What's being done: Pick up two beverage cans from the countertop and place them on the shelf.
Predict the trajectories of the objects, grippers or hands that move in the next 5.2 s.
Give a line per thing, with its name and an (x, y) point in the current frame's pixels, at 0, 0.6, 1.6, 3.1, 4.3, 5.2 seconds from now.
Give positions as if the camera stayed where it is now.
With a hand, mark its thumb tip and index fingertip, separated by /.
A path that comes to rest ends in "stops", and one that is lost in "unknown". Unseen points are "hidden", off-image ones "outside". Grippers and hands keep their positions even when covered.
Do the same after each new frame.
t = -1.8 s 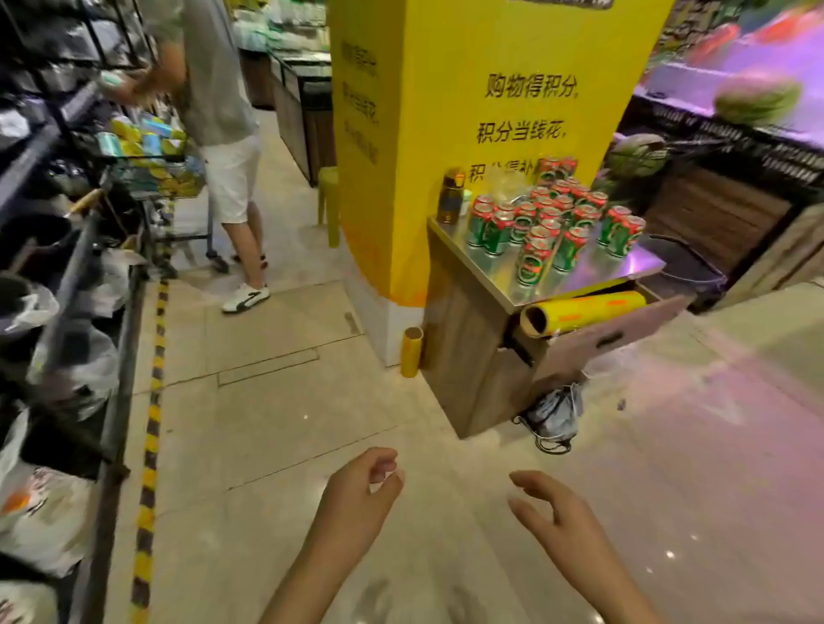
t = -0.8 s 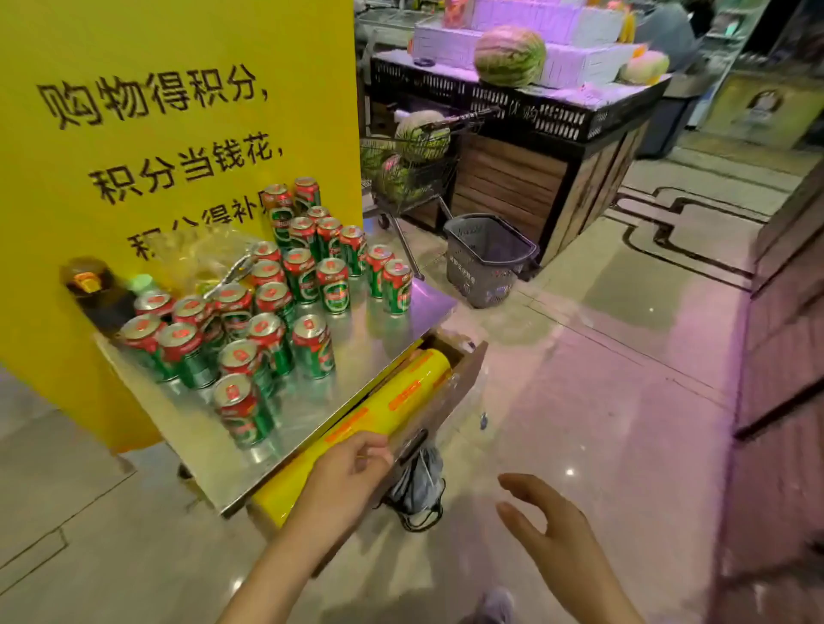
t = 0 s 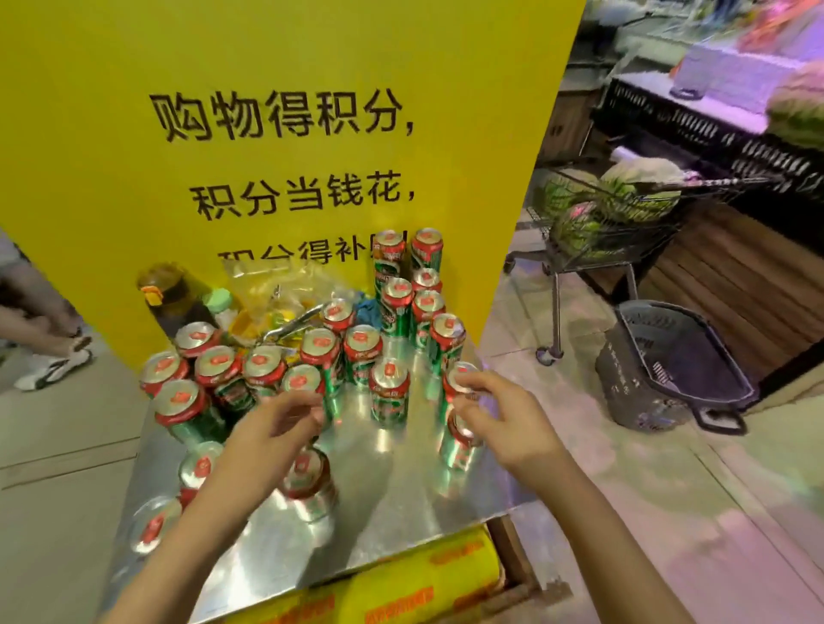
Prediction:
tall green and red Tsingtao can: (389, 256) (389, 256) (381, 218) hidden hidden hidden
tall green and red Tsingtao can: (426, 252) (426, 252) (438, 226) outside hidden hidden
left hand: (324, 412)/(330, 403) (393, 264)/(376, 252) (399, 225)/(380, 209) unknown
right hand: (456, 401)/(450, 380) (422, 262)/(445, 246) (423, 231)/(442, 209) outside unknown

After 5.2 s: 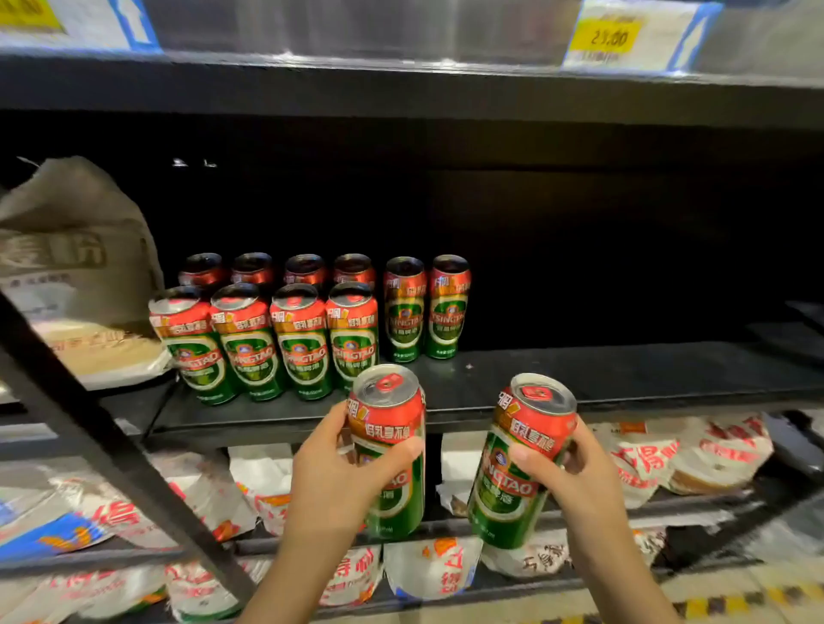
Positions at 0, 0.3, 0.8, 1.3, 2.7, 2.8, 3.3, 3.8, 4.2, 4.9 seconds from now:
tall green and red Tsingtao can: (388, 450) (428, 363) (428, 336) (425, 327) (410, 337) stops
tall green and red Tsingtao can: (521, 461) (513, 362) (482, 327) (468, 328) (461, 334) (461, 334) (457, 333) stops
left hand: (420, 448)/(392, 409) (455, 369)/(424, 334) (453, 339)/(411, 309) (448, 328)/(417, 309) (431, 376)/(388, 361) (431, 375)/(386, 360) (425, 380)/(384, 359) (422, 384)/(386, 363) (413, 389)/(382, 360) outside
right hand: (508, 468)/(521, 414) (492, 374)/(513, 332) (466, 343)/(475, 306) (454, 343)/(468, 310) (448, 383)/(460, 344) (447, 381)/(459, 344) (442, 386)/(457, 342) (443, 385)/(460, 336) (445, 385)/(482, 338) outside

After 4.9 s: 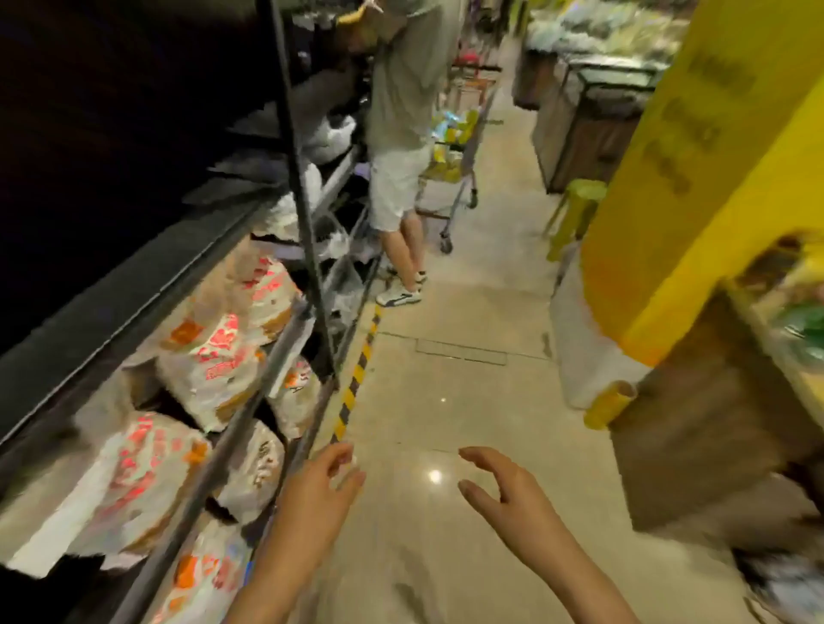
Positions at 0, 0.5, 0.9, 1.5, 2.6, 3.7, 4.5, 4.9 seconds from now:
short green and red Tsingtao can: hidden outside outside outside outside outside (289, 603) (14, 559)
short green and red Tsingtao can: hidden outside outside outside outside outside (352, 396) (152, 403)
left hand: (358, 466)/(353, 443) outside outside outside outside outside (318, 540)/(263, 587) (60, 516)/outside
right hand: (457, 478)/(453, 445) outside outside outside outside outside/(770, 432) (372, 415)/(324, 386) (154, 436)/(124, 389)

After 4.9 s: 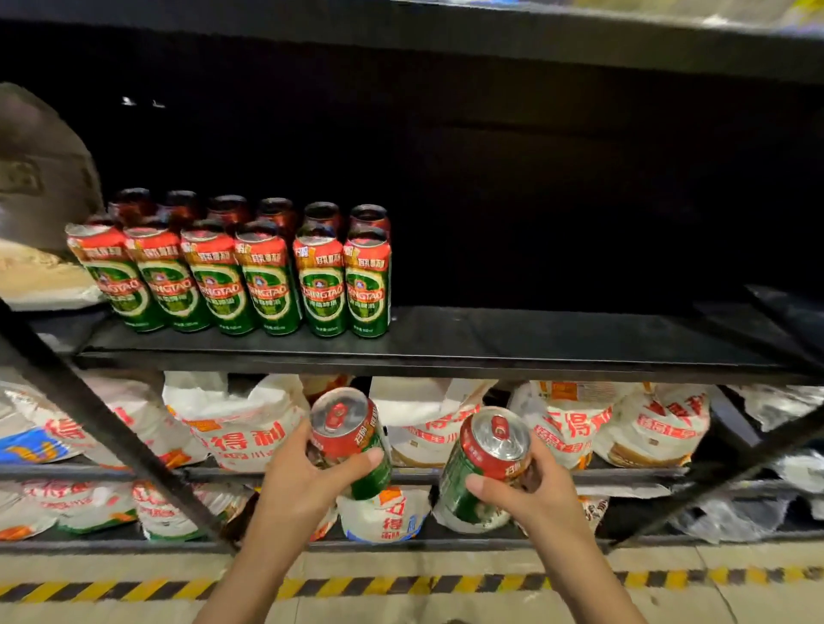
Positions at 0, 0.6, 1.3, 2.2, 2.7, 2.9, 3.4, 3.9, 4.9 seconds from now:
short green and red Tsingtao can: (350, 443) (427, 309) (423, 263) (420, 278) (422, 280) (422, 277) (421, 274) stops
short green and red Tsingtao can: (483, 466) (492, 304) (470, 264) (465, 272) (462, 276) (463, 275) (461, 274) stops
left hand: (379, 456)/(350, 427) (451, 323)/(430, 295) (446, 274)/(435, 273) (433, 307)/(403, 296) (434, 313)/(398, 303) (430, 307)/(400, 296) (432, 301)/(395, 289) (428, 304)/(390, 289) (434, 349)/(433, 330)
right hand: (455, 494)/(485, 431) (479, 324)/(491, 294) (452, 283)/(465, 256) (448, 309)/(466, 276) (450, 309)/(464, 278) (450, 310)/(464, 279) (447, 311)/(463, 277) (443, 313)/(459, 278) (495, 355)/(504, 335)

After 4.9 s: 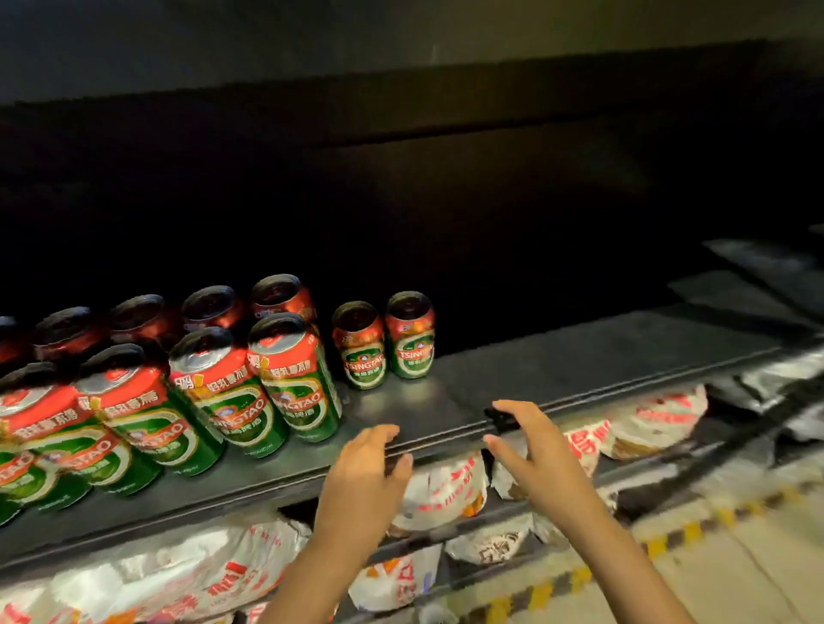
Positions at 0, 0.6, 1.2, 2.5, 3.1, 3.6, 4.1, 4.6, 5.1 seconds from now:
left hand: (407, 448)/(399, 417) outside unknown

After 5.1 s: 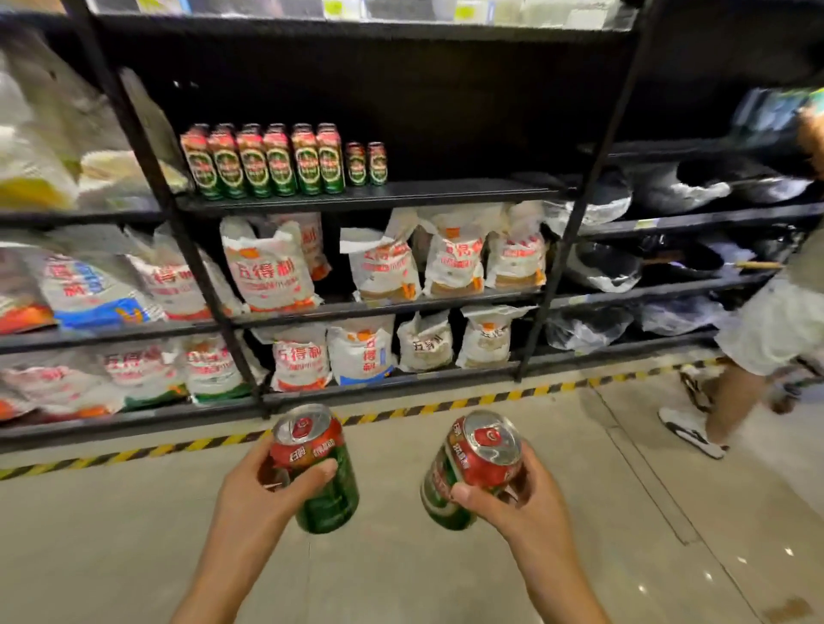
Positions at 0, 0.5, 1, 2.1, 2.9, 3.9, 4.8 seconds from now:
short green and red Tsingtao can: (314, 468) (360, 303) (331, 240) (362, 172) (361, 168) (361, 182) (361, 179)
short green and red Tsingtao can: (469, 470) (451, 296) (405, 225) (386, 165) (384, 166) (384, 173) (385, 173)
left hand: (337, 462)/(308, 424) (377, 291)/(357, 274) (342, 232)/(330, 216) (373, 163)/(357, 157) (374, 159)/(356, 154) (371, 187)/(349, 177) (369, 181)/(347, 177)
right hand: (451, 512)/(478, 432) (434, 305)/(454, 275) (396, 230)/(408, 209) (379, 169)/(388, 155) (377, 169)/(384, 157) (378, 185)/(387, 162) (378, 185)/(386, 165)

